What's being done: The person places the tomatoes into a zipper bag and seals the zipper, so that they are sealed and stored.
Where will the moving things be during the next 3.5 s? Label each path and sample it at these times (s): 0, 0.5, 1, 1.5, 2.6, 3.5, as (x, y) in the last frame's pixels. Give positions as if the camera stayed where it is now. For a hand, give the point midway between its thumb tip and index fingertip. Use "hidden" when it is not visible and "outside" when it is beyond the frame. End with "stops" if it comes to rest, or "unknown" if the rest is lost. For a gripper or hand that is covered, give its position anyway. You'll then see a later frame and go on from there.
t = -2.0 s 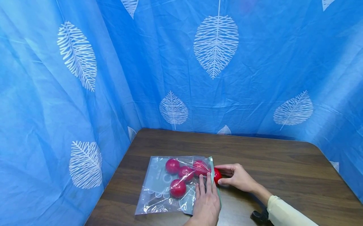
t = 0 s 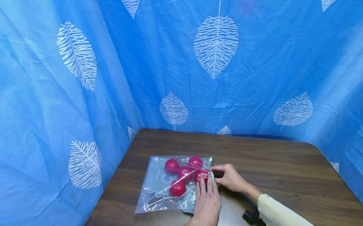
left hand: (216, 188) (216, 188) (215, 187) (216, 189) (226, 191) (208, 165)
right hand: (209, 175) (206, 176) (205, 177) (213, 177) (222, 177) (233, 179)

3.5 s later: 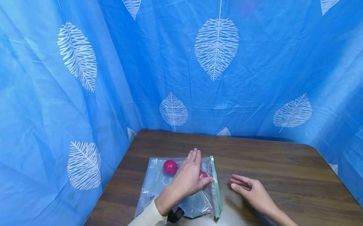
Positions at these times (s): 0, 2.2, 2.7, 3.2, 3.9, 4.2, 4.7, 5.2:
red tomato: (202, 176) (202, 176) (202, 176) (201, 180) (205, 177) (208, 176) (213, 174) (214, 176)
clear zipper bag with green seal: (179, 187) (183, 187) (184, 187) (188, 189) (196, 188) (201, 187) (207, 184) (208, 184)
left hand: (208, 166) (205, 157) (204, 157) (201, 159) (198, 155) (200, 152) (203, 149) (204, 148)

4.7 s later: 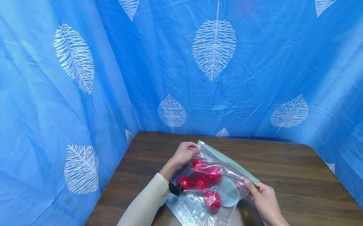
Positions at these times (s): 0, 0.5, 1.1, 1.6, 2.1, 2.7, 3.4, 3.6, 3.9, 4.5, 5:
right hand: (245, 182) (251, 173) (232, 154) (214, 148) (206, 145) (204, 146) (209, 149) (211, 151) (216, 155) (227, 163) (234, 166)

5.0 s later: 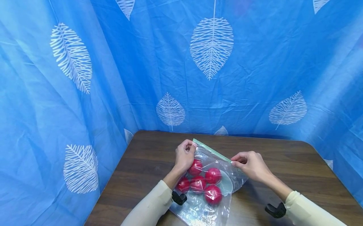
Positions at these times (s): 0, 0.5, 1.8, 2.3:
right hand: (233, 163) (240, 166) (249, 168) (248, 170)

